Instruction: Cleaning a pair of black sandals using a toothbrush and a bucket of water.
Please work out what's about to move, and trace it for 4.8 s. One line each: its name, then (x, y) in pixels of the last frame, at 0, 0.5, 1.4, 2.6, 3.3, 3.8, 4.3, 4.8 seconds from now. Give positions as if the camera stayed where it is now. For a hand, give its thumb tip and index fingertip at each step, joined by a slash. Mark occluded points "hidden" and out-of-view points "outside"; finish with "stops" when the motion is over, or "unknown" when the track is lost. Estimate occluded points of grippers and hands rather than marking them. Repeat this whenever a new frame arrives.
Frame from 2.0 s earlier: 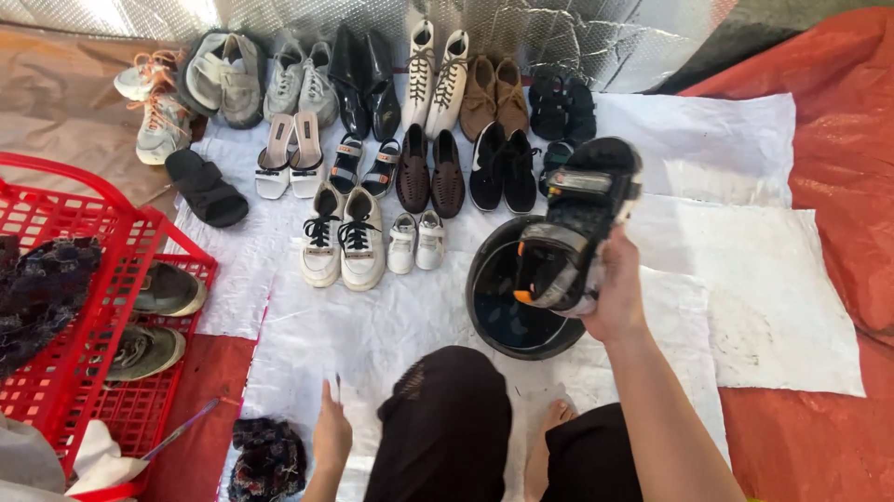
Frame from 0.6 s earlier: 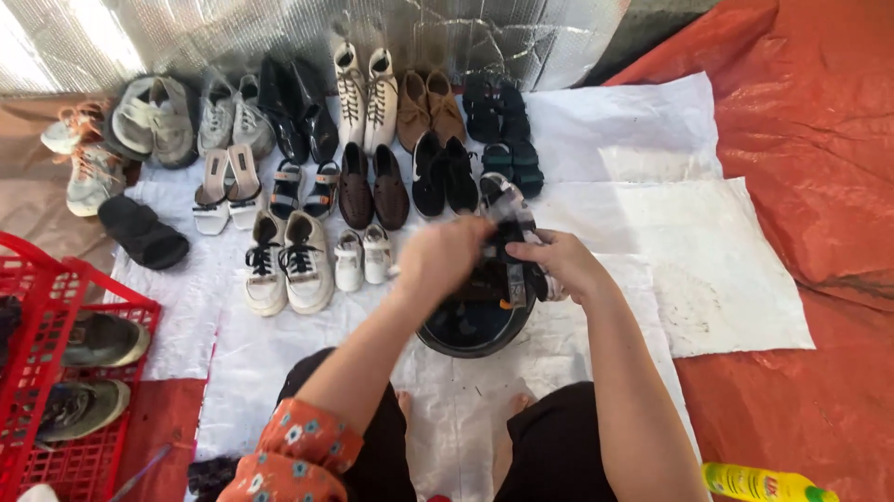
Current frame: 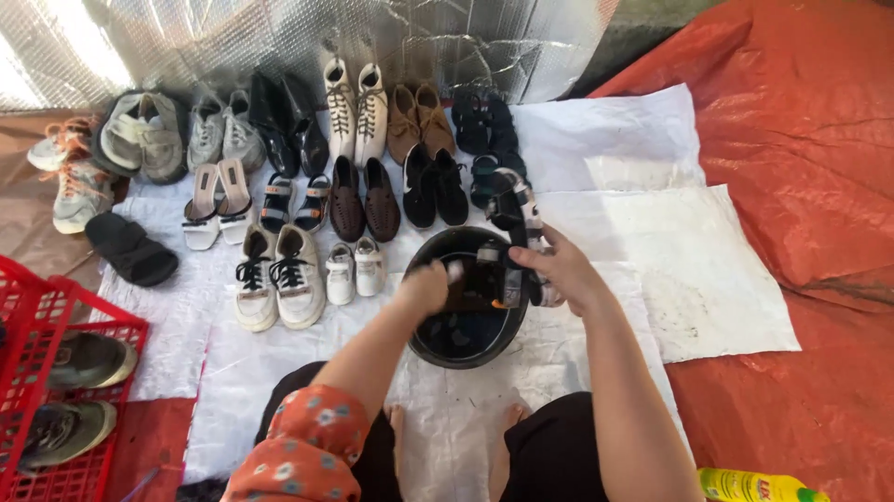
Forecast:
black sandal with camouflage sole: (520, 237) (537, 221) (503, 233) (517, 248) (515, 249) (529, 248) (543, 224) (562, 218)
white and purple toothbrush: (450, 275) (447, 253) (437, 189) (472, 200) (471, 188) (471, 192) (464, 197) (470, 258)
left hand: (436, 281)/(430, 272) (416, 328)/(415, 323) (426, 211)/(421, 228) (457, 208)/(461, 238) (454, 202)/(458, 240) (460, 210)/(462, 243) (455, 207)/(462, 235) (486, 211)/(521, 256)
right hand: (500, 246)/(529, 222) (512, 236)/(533, 210) (504, 210)/(503, 202) (522, 255)/(509, 211) (527, 252)/(509, 215) (548, 250)/(549, 172) (581, 245)/(571, 170) (607, 242)/(576, 164)

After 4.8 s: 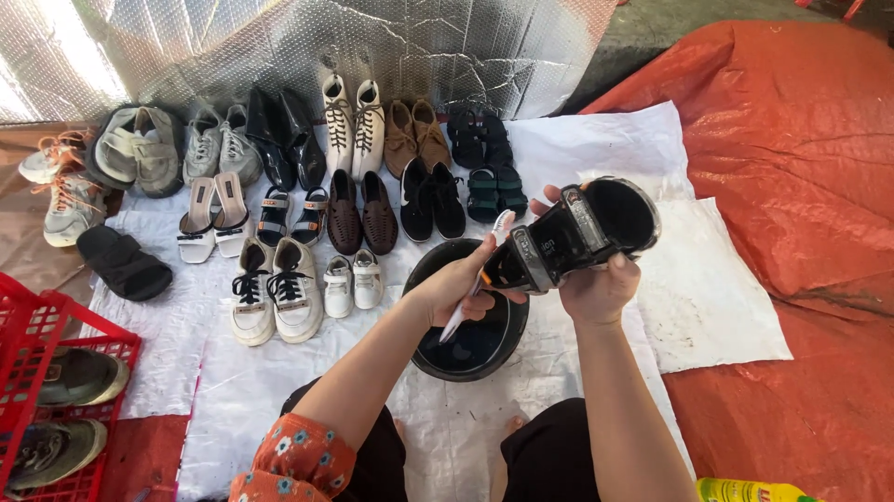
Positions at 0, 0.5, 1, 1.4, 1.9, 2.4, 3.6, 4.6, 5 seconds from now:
black sandal with camouflage sole: (570, 237) (526, 233) (488, 230) (496, 227) (513, 217) (520, 210) (504, 222) (492, 238) (509, 283)
white and purple toothbrush: (478, 276) (445, 234) (408, 182) (416, 173) (485, 195) (438, 185) (541, 244) (424, 182) (475, 209)
left hand: (494, 230)/(528, 273) (472, 219)/(472, 217) (456, 215)/(435, 197) (439, 199)/(424, 184) (473, 235)/(498, 196) (435, 221)/(451, 174) (504, 258)/(532, 228) (446, 193)/(440, 201) (502, 250)/(479, 231)
right hand: (617, 261)/(583, 185) (587, 257)/(549, 195) (531, 267)/(531, 218) (540, 261)/(531, 223) (545, 257)/(541, 229) (557, 260)/(556, 231) (545, 265)/(539, 240) (540, 277)/(518, 237) (491, 300)/(502, 239)

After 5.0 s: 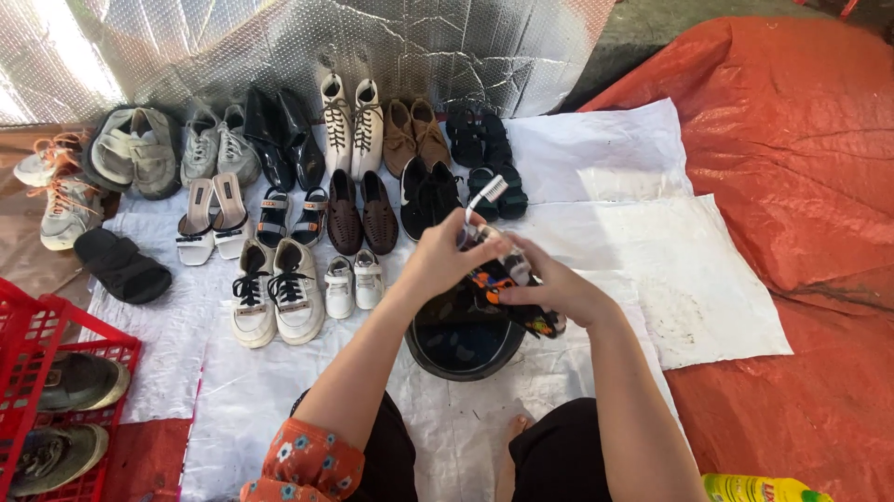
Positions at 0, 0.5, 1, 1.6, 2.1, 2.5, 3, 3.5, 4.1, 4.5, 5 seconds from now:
black sandal with camouflage sole: (511, 282) (537, 268) (531, 265) (519, 272) (523, 263) (521, 261) (519, 255) (507, 265) (503, 272) (507, 272) (504, 251)
white and purple toothbrush: (476, 208) (509, 233) (504, 219) (483, 221) (461, 198) (461, 202) (458, 198) (469, 208) (490, 227) (499, 234) (467, 196)
left hand: (504, 248)/(480, 229) (489, 246)/(482, 250) (486, 237)/(475, 242) (470, 232)/(461, 245) (450, 215)/(438, 232) (449, 221)/(437, 241) (450, 212)/(443, 239) (462, 216)/(446, 247) (475, 227)/(466, 260) (477, 233)/(475, 260) (465, 214)/(476, 229)
right hand: (493, 298)/(503, 237) (512, 271)/(530, 242) (508, 277)/(525, 234) (510, 304)/(511, 244) (513, 305)/(519, 227) (510, 305)/(508, 231) (511, 293)/(520, 210) (501, 301)/(506, 227) (491, 309)/(502, 245) (515, 309)/(548, 206) (499, 286)/(511, 205)

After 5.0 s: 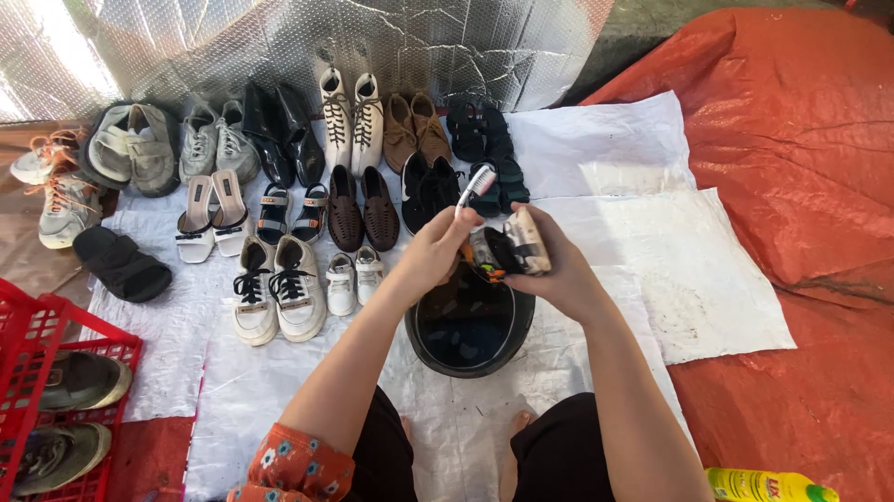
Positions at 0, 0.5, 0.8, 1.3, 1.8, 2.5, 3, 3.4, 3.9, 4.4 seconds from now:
black sandal with camouflage sole: (508, 248) (501, 240) (505, 205) (512, 221) (509, 224) (485, 247) (494, 224) (512, 214) (531, 202) (515, 206)
white and purple toothbrush: (471, 192) (454, 193) (502, 238) (512, 235) (472, 193) (417, 168) (404, 164) (412, 164) (452, 190) (490, 216)
left hand: (469, 211)/(480, 226) (494, 231)/(486, 206) (515, 270)/(516, 257) (495, 245)/(478, 254) (456, 209)/(441, 220) (423, 182)/(430, 201) (429, 186)/(434, 178) (421, 193)/(429, 186) (495, 252)/(485, 259) (477, 239)/(466, 238)
right hand: (503, 284)/(515, 202) (490, 281)/(514, 212) (516, 274)/(526, 202) (538, 279)/(529, 212) (541, 282)/(527, 215) (526, 299)/(495, 227) (523, 276)/(545, 197) (523, 260)/(568, 202) (535, 247)/(589, 192) (529, 249)/(568, 188)

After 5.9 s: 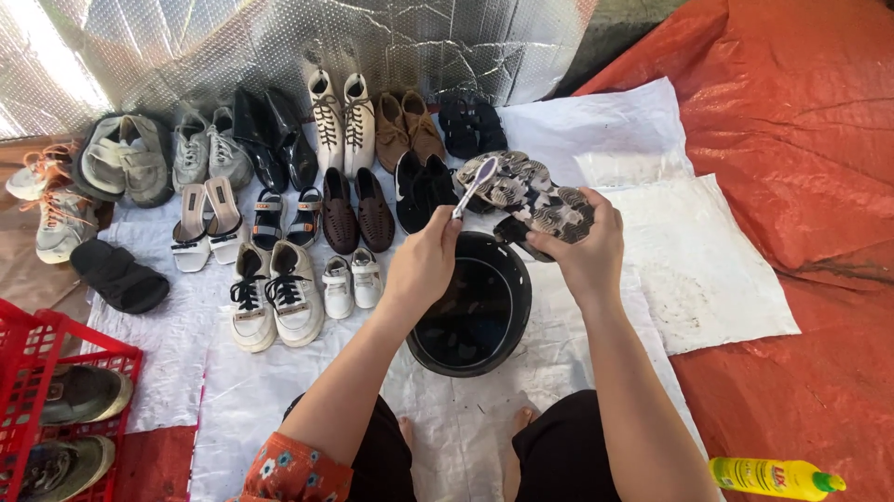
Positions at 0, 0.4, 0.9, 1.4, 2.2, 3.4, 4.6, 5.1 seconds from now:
black sandal with camouflage sole: (524, 199) (531, 190) (529, 188) (497, 212) (521, 192) (499, 205) (544, 214) (514, 259)
white and purple toothbrush: (471, 191) (466, 190) (503, 202) (448, 193) (547, 246) (519, 227) (448, 194) (425, 209)
left hand: (452, 221)/(457, 221) (456, 222)/(454, 238) (480, 244)/(474, 252) (439, 217)/(428, 234) (512, 274)/(495, 283) (491, 252)/(475, 267) (418, 213)/(423, 234) (409, 220)/(392, 247)
right hand: (527, 237)/(582, 190) (529, 233)/(588, 188) (529, 235)/(586, 186) (508, 254)/(544, 188) (520, 239)/(579, 186) (510, 251)/(555, 189) (565, 258)/(594, 197) (546, 299)/(553, 216)

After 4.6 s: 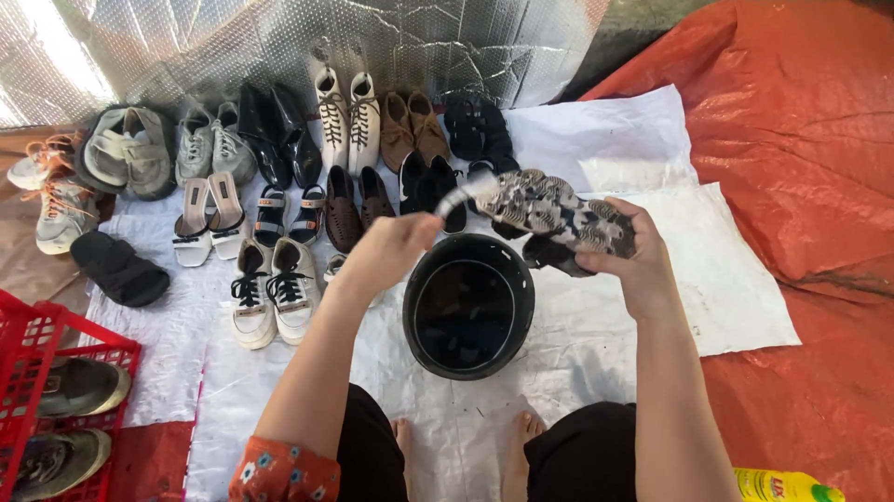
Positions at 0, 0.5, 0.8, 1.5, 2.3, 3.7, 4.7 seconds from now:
black sandal with camouflage sole: (553, 220) (523, 265) (528, 255) (529, 238) (516, 241) (514, 250) (523, 250)
white and purple toothbrush: (458, 198) (434, 213) (446, 222) (462, 214) (520, 248) (504, 221) (518, 229)
left hand: (428, 217)/(431, 237) (417, 223)/(399, 249) (429, 235)/(415, 258) (450, 233)/(429, 254) (497, 250)/(467, 259) (489, 242)/(467, 254) (492, 250)/(469, 259)
right hand: (573, 265)/(603, 205) (554, 306)/(562, 223) (548, 301)/(563, 225) (541, 279)/(589, 190) (524, 281)/(593, 174) (515, 284)/(624, 184) (522, 285)/(635, 184)

